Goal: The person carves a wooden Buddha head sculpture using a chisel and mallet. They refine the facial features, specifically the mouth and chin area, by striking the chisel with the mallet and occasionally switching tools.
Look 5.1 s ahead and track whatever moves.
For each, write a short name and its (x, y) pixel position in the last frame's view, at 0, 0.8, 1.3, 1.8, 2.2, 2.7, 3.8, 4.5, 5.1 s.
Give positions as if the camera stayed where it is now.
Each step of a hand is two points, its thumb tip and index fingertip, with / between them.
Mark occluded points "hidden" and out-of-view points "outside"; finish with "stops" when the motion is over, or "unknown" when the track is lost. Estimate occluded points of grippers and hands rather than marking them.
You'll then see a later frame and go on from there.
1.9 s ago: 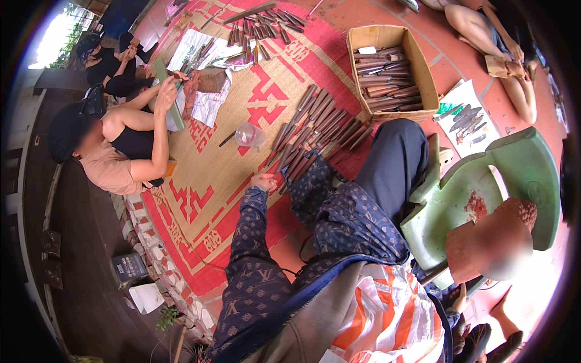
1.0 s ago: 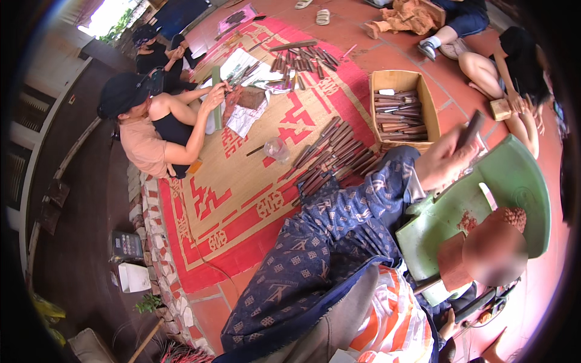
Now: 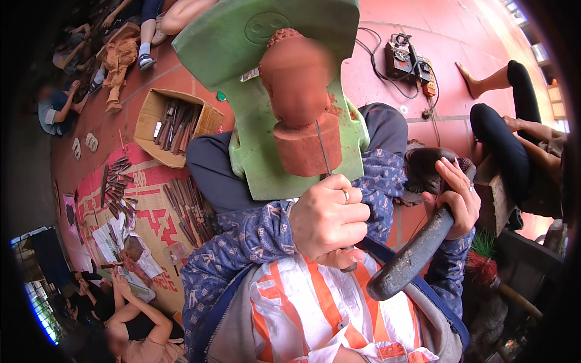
thin wooden-handled gouge: (335, 195) (332, 190) (332, 190) (330, 189) (328, 190) (313, 193) (333, 187) stops
dark curved wooden mallet: (419, 249) (410, 246) (410, 246) (413, 251) (417, 262) (419, 254) (424, 260) (430, 260) (425, 251)
left hand: (364, 260)/(339, 233) (362, 243)/(337, 222) (360, 241)/(338, 221) (357, 238)/(333, 219) (356, 234)/(332, 218) (355, 252)/(326, 229) (365, 238)/(337, 217) (365, 233)/(336, 212) (364, 250)/(337, 220)
right hand: (425, 188)/(447, 200) (415, 191)/(433, 200) (414, 191)/(434, 200) (423, 193)/(439, 206) (435, 196)/(450, 211) (436, 191)/(453, 207) (429, 193)/(451, 203) (444, 187)/(460, 201) (435, 180)/(457, 193)

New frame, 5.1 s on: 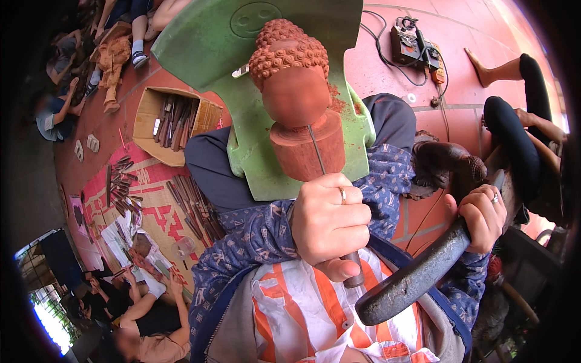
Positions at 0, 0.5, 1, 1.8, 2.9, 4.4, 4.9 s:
thin wooden-handled gouge: (333, 205) (330, 204) (328, 205) (329, 215) (150, 188) (195, 230) (194, 230)
dark curved wooden mallet: (427, 268) (425, 267) (425, 268) (433, 269) (451, 147) hidden hidden
left hand: (360, 278)/(336, 237) (359, 271)/(333, 233) (359, 270)/(333, 234) (341, 253)/(332, 228) (146, 185)/(158, 188) (215, 234)/(208, 233) (220, 207)/(218, 206)
right hand: (444, 192)/(466, 209) (442, 192)/(464, 207) (440, 194)/(463, 207) (465, 186)/(481, 211) (413, 168)/(425, 174) (418, 133)/(426, 144) (416, 132)/(424, 144)

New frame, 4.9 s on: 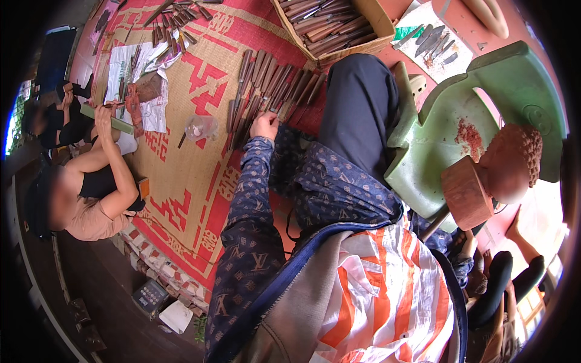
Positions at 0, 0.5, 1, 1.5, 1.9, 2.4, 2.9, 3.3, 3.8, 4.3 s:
flat chisel with long wooden handle: hidden (295, 91) (295, 82) (467, 71) (511, 152) (505, 149) hidden hidden hidden hidden
dark curved wooden mallet: hidden hidden hidden (467, 226) (510, 245) (522, 259) (519, 237) (521, 225) (528, 220) (524, 230)
left hand: (277, 118)/(275, 115) (290, 108)/(289, 106) (293, 106)/(294, 103) (474, 135)/(476, 127) (500, 182)/(503, 177) (492, 167)/(496, 165) (492, 169)/(501, 167) (472, 162)/(487, 153) (490, 172)/(498, 168) (491, 171)/(500, 169)
right hand: (468, 224)/(465, 235) (467, 224)/(464, 234) (466, 222)/(463, 231) (460, 218)/(458, 225) (485, 255)/(499, 245) (494, 282)/(520, 269) (501, 283)/(530, 276) (510, 286)/(536, 275) (521, 282)/(542, 274) (520, 288)/(541, 274)

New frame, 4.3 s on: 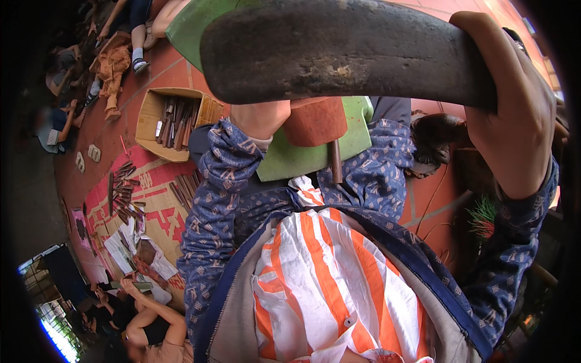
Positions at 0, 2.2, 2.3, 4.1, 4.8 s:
dark curved wooden mallet: (354, 53) (339, 63) (334, 64) (307, 71) (427, 56)
left hand: (294, 78)/(295, 65) (284, 75)/(284, 65) (285, 74)/(284, 65) (279, 72)/(279, 66) (252, 99)/(250, 98)
right hand: (482, 82)/(457, 19) (496, 94)/(484, 21) (495, 93)/(482, 19) (495, 75)/outside (488, 98)/(481, 53)

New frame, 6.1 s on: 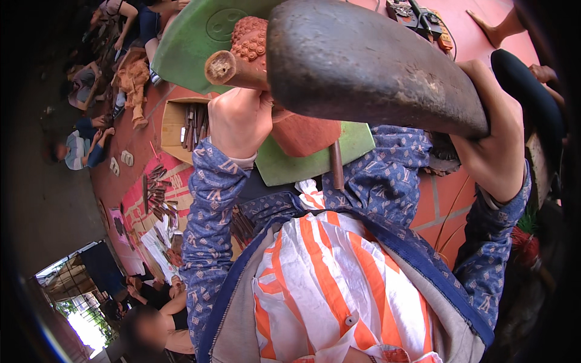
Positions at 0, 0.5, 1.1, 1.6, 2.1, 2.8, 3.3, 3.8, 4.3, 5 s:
flat chisel with long wooden handle: (243, 75) hidden hidden (158, 100) (226, 77) hidden hidden hidden hidden hidden
dark curved wooden mallet: (377, 71) (320, 71) (335, 47) (372, 33) (353, 41) (342, 46) (316, 59) (336, 48) (324, 53) (338, 46)
left hand: (276, 93)/(270, 83) (265, 92)/(265, 80) (272, 86)/(272, 80) (223, 87)/(221, 82) (270, 88)/(270, 80) (273, 87)/(270, 79) (267, 87)/(270, 78) (268, 86)/(270, 75) (264, 90)/(268, 77) (270, 85)/(270, 76)
right hand: (451, 114)/(449, 67) (453, 91)/(437, 32) (445, 65)/(439, 15) (476, 77)/(471, 17) (462, 81)/(459, 23) (458, 89)/(457, 31) (464, 84)/(457, 30) (456, 88)/(456, 33) (451, 91)/(455, 36) (452, 83)/(442, 36)

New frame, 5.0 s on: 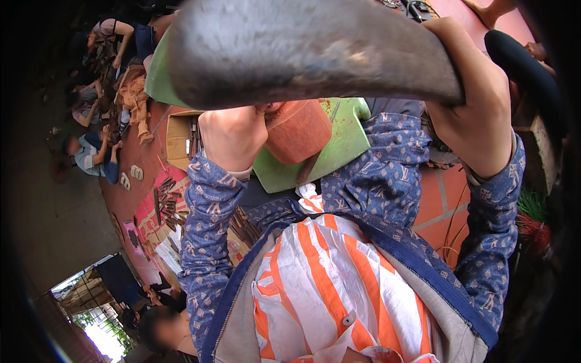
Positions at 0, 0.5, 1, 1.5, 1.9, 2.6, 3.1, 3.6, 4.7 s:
flat chisel with long wooden handle: hidden (282, 71) (181, 88) (224, 94) hidden hidden hidden (303, 77) (235, 133)
dark curved wooden mallet: (316, 53) (376, 35) (406, 33) (377, 36) (306, 111) (309, 72) (309, 63) (396, 54) (375, 106)
carved wooden Buddha head: (296, 127) (296, 127) (296, 127) (296, 127) (296, 127) (296, 127) (296, 127) (296, 127) (270, 94)
left hand: (262, 96)/(261, 87) (264, 96)/(267, 84) (235, 91)/(232, 86) (250, 100)/(248, 97) (247, 106)/(250, 93) (234, 111)/(238, 96) (245, 107)/(250, 88) (261, 99)/(268, 92) (286, 162)/(255, 140)
right hand: (438, 75)/(417, 26) (445, 72)/(444, 29) (438, 76)/(443, 35) (436, 83)/(437, 33) (411, 89)/(413, 45) (435, 94)/(421, 43) (437, 90)/(426, 41) (435, 103)/(436, 60) (356, 130)/(353, 115)

